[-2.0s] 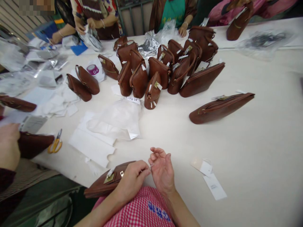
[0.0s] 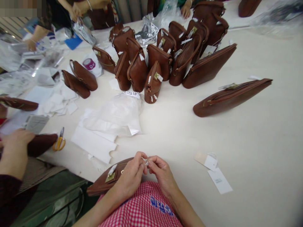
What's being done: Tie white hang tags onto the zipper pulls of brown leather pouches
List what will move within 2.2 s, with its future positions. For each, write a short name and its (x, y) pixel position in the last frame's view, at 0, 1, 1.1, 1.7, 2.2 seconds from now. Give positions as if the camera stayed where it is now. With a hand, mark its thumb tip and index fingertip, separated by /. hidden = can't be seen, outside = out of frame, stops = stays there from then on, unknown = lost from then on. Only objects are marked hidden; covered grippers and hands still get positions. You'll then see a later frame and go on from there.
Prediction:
left hand: (144, 163)/(147, 162) (144, 163)/(146, 161) (144, 162)/(146, 160) (141, 164)/(143, 157) (140, 163)/(145, 159)

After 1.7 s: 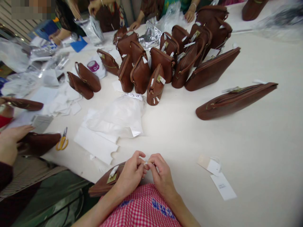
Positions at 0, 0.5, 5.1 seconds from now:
brown leather pouch: (113, 179) (112, 179) (88, 90)
left hand: (142, 166)/(145, 159) (142, 165)/(147, 161) (120, 80)/(118, 68)
right hand: (150, 163)/(149, 171) (151, 164)/(147, 170) (142, 91)/(147, 84)

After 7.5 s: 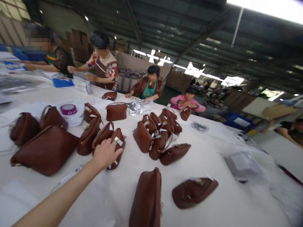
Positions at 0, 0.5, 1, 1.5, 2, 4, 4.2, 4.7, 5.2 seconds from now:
brown leather pouch: (133, 184) outside outside outside outside outside outside outside outside
left hand: (120, 151)/(116, 146) outside outside outside outside outside outside outside outside

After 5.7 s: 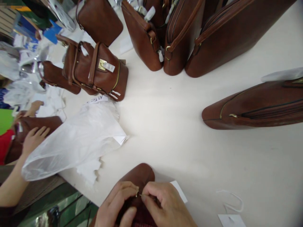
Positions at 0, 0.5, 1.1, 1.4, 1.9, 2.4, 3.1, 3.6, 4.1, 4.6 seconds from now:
brown leather pouch: (132, 191) (123, 199) (118, 207) (117, 210) (107, 210) outside stops
white and beige hang tag: (179, 192) (178, 194) (162, 200) (157, 201) outside outside outside outside outside outside
left hand: (132, 206)/(139, 196) (133, 200)/(141, 214) (129, 215)/(143, 220) (134, 215)/outside (139, 216)/outside outside outside outside outside outside
right hand: (145, 195)/(147, 209) (146, 207)/(148, 218) (145, 218)/(145, 225) (144, 221)/(143, 225) (172, 197)/(163, 192) unknown

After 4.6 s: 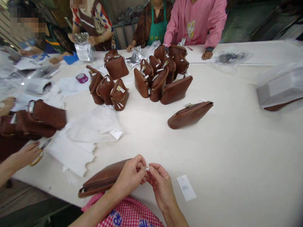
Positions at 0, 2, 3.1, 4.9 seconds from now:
brown leather pouch: (106, 178) (122, 172) (132, 98) (132, 98)
brown leather pouch: (189, 115) (189, 115) (189, 115) (184, 119)
white and beige hang tag: (147, 169) (139, 165) hidden hidden
white hang tag: (187, 188) (187, 188) (182, 179) hidden
left hand: (146, 171)/(146, 169) (115, 165)/(120, 160) (177, 163)/(178, 165) (172, 118)/(176, 119)
right hand: (150, 167)/(150, 167) (184, 165)/(182, 165) (184, 179)/(180, 178) unknown

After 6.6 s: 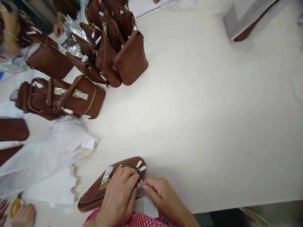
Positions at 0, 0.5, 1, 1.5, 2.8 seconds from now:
white hang tag: (149, 206) (147, 204) (146, 203) (146, 202) (139, 201)
left hand: (134, 184)/(141, 183) (130, 182)/(139, 182) (127, 183)/(138, 181) (131, 184)/(139, 184) (129, 187)/(128, 172)
right hand: (143, 186)/(148, 197) (143, 185)/(145, 194) (139, 183)/(141, 191) (139, 184)/(139, 178) (130, 177)/(134, 180)

